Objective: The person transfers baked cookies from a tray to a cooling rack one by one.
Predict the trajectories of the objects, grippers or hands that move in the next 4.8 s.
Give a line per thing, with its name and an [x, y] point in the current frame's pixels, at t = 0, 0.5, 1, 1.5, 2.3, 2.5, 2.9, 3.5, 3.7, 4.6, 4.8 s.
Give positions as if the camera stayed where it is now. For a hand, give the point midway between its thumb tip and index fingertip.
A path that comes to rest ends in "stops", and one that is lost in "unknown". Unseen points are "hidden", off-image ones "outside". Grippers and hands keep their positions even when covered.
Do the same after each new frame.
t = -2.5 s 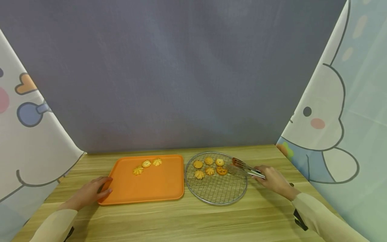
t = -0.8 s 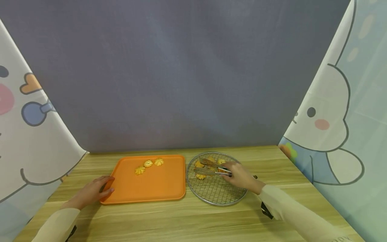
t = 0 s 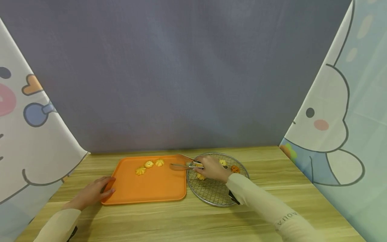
metal tongs: [190, 164] [181, 163] [177, 162] [175, 161] [173, 161] [173, 161] [173, 161] [172, 161] [171, 161] [174, 159] [175, 161]
right hand: [193, 168] [182, 167] [177, 166] [174, 166] [173, 166] [173, 167] [173, 167] [172, 167] [172, 167] [174, 166] [176, 168]

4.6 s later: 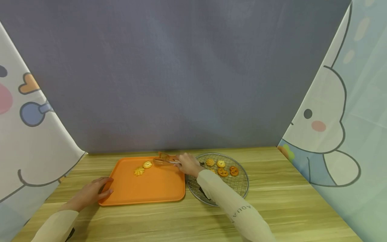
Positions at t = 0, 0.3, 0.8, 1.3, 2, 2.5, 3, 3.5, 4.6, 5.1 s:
metal tongs: [173, 160] [174, 162] [171, 162] [171, 162] [172, 162] [174, 163] [174, 161] [176, 160] [195, 169] [207, 176]
ridged yellow star cookie: [160, 162] [160, 163] [159, 163] [159, 163] [159, 163] [160, 163] [160, 163] [163, 161] [180, 171] [190, 177]
right hand: [173, 167] [175, 169] [172, 169] [172, 169] [173, 170] [173, 170] [174, 168] [176, 165] [198, 174] [210, 180]

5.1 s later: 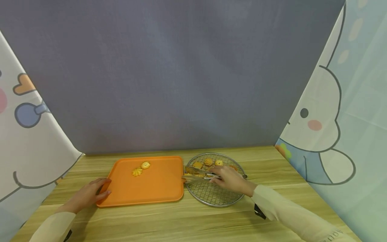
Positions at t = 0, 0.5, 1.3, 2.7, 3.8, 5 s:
metal tongs: [205, 175] [216, 180] [220, 186] [194, 171] [165, 163] [158, 164]
ridged yellow star cookie: [189, 177] [199, 181] [203, 187] [201, 189] [201, 189] hidden
right hand: [209, 180] [221, 185] [226, 190] [198, 175] [167, 167] [160, 169]

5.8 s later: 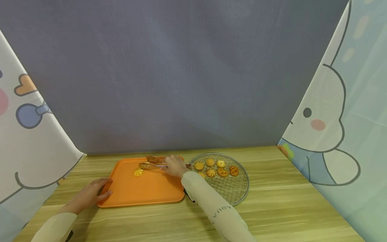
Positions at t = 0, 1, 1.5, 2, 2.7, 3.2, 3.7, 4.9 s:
metal tongs: [158, 163] [157, 164] [156, 164] [157, 163] [163, 162] [171, 164] [182, 169] [216, 171]
pale round swirl cookie: [146, 165] [145, 165] [144, 166] [145, 165] [151, 164] [159, 166] [169, 171] [201, 173]
right hand: [159, 170] [158, 171] [157, 172] [158, 170] [165, 167] [173, 169] [184, 173] [220, 177]

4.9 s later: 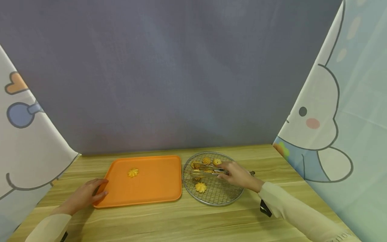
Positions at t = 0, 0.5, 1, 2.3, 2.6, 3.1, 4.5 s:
metal tongs: [212, 169] [224, 176] [230, 179] [225, 176] [217, 176] [200, 176] [154, 169]
pale round swirl cookie: [197, 172] [208, 178] [213, 181] [212, 183] [212, 183] hidden hidden
right hand: [217, 176] [230, 181] [235, 185] [230, 181] [223, 180] [203, 180] [156, 173]

